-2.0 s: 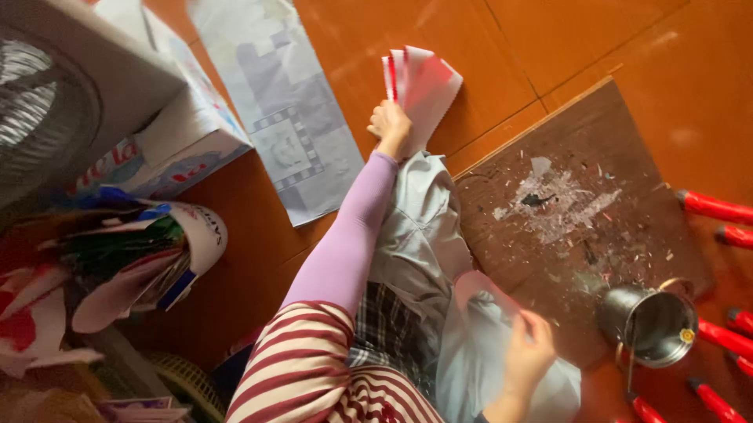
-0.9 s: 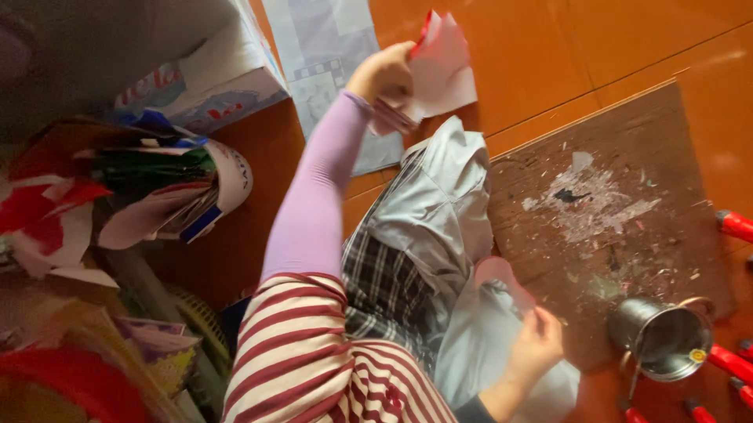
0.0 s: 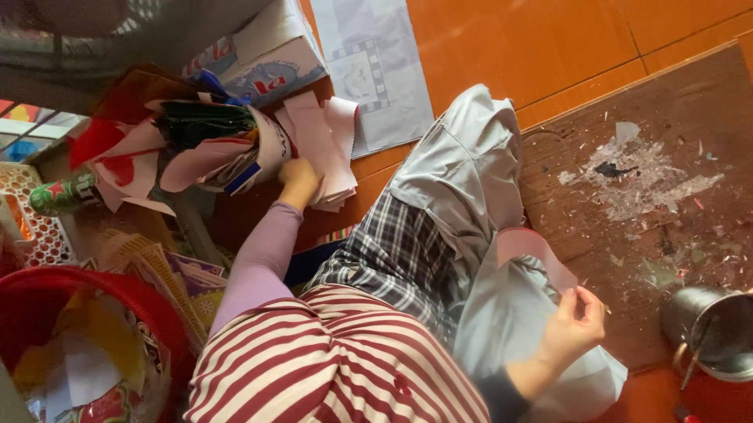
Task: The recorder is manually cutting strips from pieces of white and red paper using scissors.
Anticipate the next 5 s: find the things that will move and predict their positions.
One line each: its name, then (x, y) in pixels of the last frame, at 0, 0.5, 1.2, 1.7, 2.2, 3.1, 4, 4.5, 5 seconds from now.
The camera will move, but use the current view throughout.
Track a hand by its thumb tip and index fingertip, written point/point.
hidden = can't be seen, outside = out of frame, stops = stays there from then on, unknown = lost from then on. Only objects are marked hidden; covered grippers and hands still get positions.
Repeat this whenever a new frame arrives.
stack of red and white paper sheets: (322, 147) (330, 145) (375, 149) stops
red paper strip with white back: (535, 250) (542, 281) (595, 395) (583, 379) (595, 364) (556, 385) (583, 408) (579, 399) (574, 383)
left hand: (323, 168)/(304, 157) (358, 131)/(358, 120) (574, 379)/(588, 381) (547, 373)/(564, 372) (571, 282)/(574, 282) (511, 288)/(510, 302) (482, 278)/(498, 268) (395, 286)/(396, 284) (460, 331)/(477, 315)
right hand: (570, 290)/(575, 288) (583, 337)/(590, 333) outside outside outside outside outside outside outside

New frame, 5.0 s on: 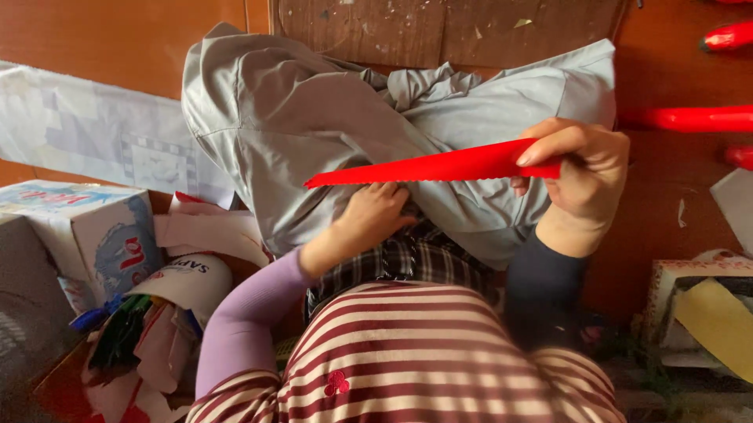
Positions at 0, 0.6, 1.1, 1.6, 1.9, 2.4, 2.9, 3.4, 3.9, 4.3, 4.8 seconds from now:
red paper strip with white back: (435, 167) (438, 173) (441, 194) (429, 187) (414, 184) (406, 147) (434, 156) (441, 164) (444, 164) (445, 170) (480, 132)
left hand: (412, 220)/(403, 196) (427, 250)/(450, 236) (439, 211)/(456, 180) (445, 196)/(440, 201) (419, 191)/(423, 188) (425, 131)/(429, 134) (445, 132)/(457, 145) (453, 139)/(463, 153) (455, 133)/(460, 155) (454, 149)/(456, 175) (457, 141)/(461, 162)
right hand: (544, 158)/(534, 161) (538, 163)/(529, 165) (510, 187)/(489, 188) (510, 170)/(500, 175) (493, 167)/(475, 163) (437, 114)/(429, 97) (468, 112)/(464, 104) (474, 117)/(468, 118) (468, 122)/(463, 123) (498, 101)/(493, 110) (509, 100)/(494, 103)

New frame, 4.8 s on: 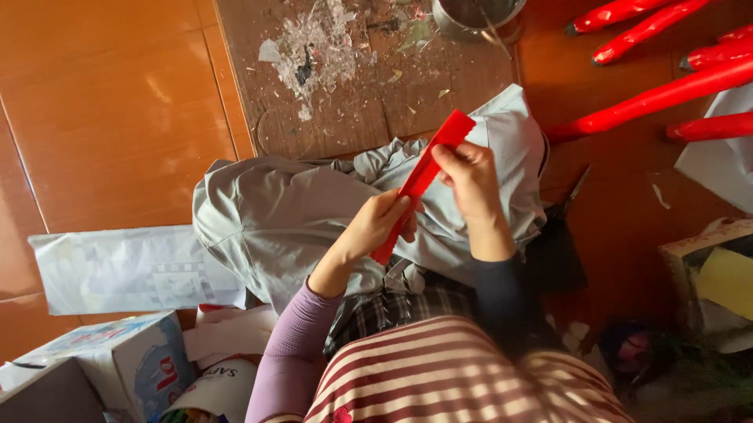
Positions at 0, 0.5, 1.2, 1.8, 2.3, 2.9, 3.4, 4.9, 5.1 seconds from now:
red paper strip with white back: (421, 182) (434, 158) (453, 149) (356, 162) (413, 226) (359, 189) (352, 182) (260, 145) (257, 146)
red-handled scissors: hidden hidden hidden hidden hidden hidden hidden (385, 232) (370, 241)
black square sheet: (557, 258) (557, 258) (557, 258) (557, 258) (557, 258) (557, 258) (601, 247) hidden hidden
left hand: (405, 194)/(416, 209) (408, 192)/(421, 202) (401, 202)/(414, 213) (398, 178)/(390, 145) (418, 243)/(418, 258) (362, 184)/(369, 164) (344, 164)/(356, 160) (235, 135)/(242, 110) (237, 135)/(254, 118)
right hand: (432, 154)/(425, 159) (420, 160)/(415, 165) (429, 156)/(427, 159) (381, 185)/(383, 167) (585, 271)/(582, 274) (571, 311)/(581, 310) (604, 297)/(637, 286) (429, 230)/(378, 252) (402, 254)/(362, 256)

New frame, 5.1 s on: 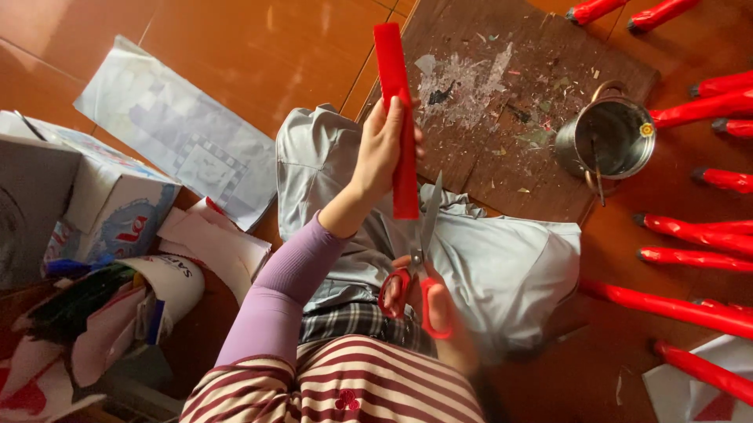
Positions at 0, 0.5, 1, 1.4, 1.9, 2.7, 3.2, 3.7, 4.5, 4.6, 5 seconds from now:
red paper strip with white back: (398, 121) (396, 120) (424, 157) (434, 177) (434, 219) (458, 216) (427, 188) (419, 119) (411, 145) (408, 127) (406, 139)
red-handled scissors: (419, 258) (413, 255) (423, 252) (433, 248) (443, 245) (518, 211) (423, 251) (432, 253) (418, 242) (415, 242) (413, 245)
left hand: (395, 102)/(415, 102) (400, 109)/(411, 107) (427, 148)/(440, 148) (430, 160)/(446, 157) (440, 177)/(443, 182) (451, 222)/(451, 206) (429, 179)/(446, 182) (418, 125)/(437, 124) (407, 111)/(430, 111) (404, 109)/(428, 111) (402, 111)/(422, 116)
right hand: (445, 289)/(396, 265) (423, 282)/(395, 269) (432, 272)/(401, 266) (438, 264)/(413, 255) (449, 266)/(421, 245) (476, 214)/(504, 204) (424, 253)/(427, 234) (423, 272)/(419, 247) (402, 257)/(406, 251) stops

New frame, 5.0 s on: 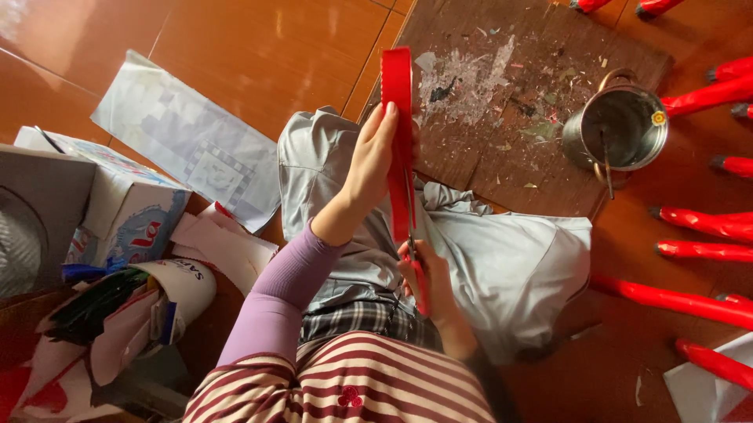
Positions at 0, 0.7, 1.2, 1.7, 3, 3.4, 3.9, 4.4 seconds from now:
red paper strip with white back: (400, 139) (417, 169) (421, 197) (429, 185) (410, 137) (413, 138) (422, 155) (415, 142)
red-handled scissors: (412, 244) (420, 234) (424, 230) (429, 231) (420, 228) (419, 225) (423, 227) (422, 234)
left hand: (394, 111)/(416, 115) (407, 132)/(429, 139) (417, 140)/(443, 136) (426, 172)/(424, 159) (413, 123)/(428, 121) (408, 120)/(429, 126) (406, 120)/(432, 127) (409, 111)/(423, 119)
right hand: (398, 258)/(402, 252) (403, 246)/(407, 242) (405, 241)/(410, 232) (413, 235)/(414, 238) (403, 248)/(411, 232) (401, 239)/(410, 235) (405, 238)/(413, 241) (404, 243)/(413, 240)

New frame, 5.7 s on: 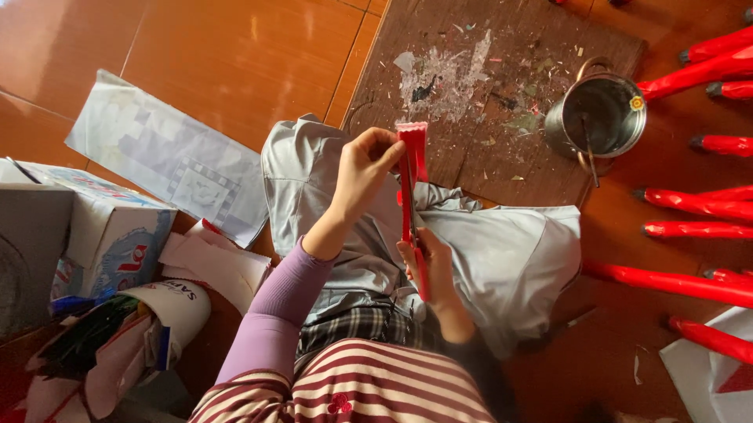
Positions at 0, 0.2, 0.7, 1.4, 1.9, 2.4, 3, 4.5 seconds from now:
red paper strip with white back: (411, 170) (417, 179) (425, 186) (370, 221) (306, 51) (249, 90) (39, 145) hidden
red-handled scissors: (415, 235) (419, 232) (423, 225) (476, 191) (462, 168) (434, 187) (460, 170) (517, 186)
left hand: (401, 144)/(402, 143) (409, 154)/(410, 157) (417, 166)/(418, 167) (403, 227)/(415, 207) (301, 95)/(303, 81) (252, 99)/(239, 92) (155, 374)/(201, 355) (455, 314)/(481, 311)
right hand: (398, 242)/(405, 248) (400, 238)/(406, 237) (412, 233)/(412, 234) (465, 203)/(478, 186) (461, 176)/(470, 157) (443, 198)/(448, 192) (464, 184)/(482, 166) (544, 242)/(553, 240)

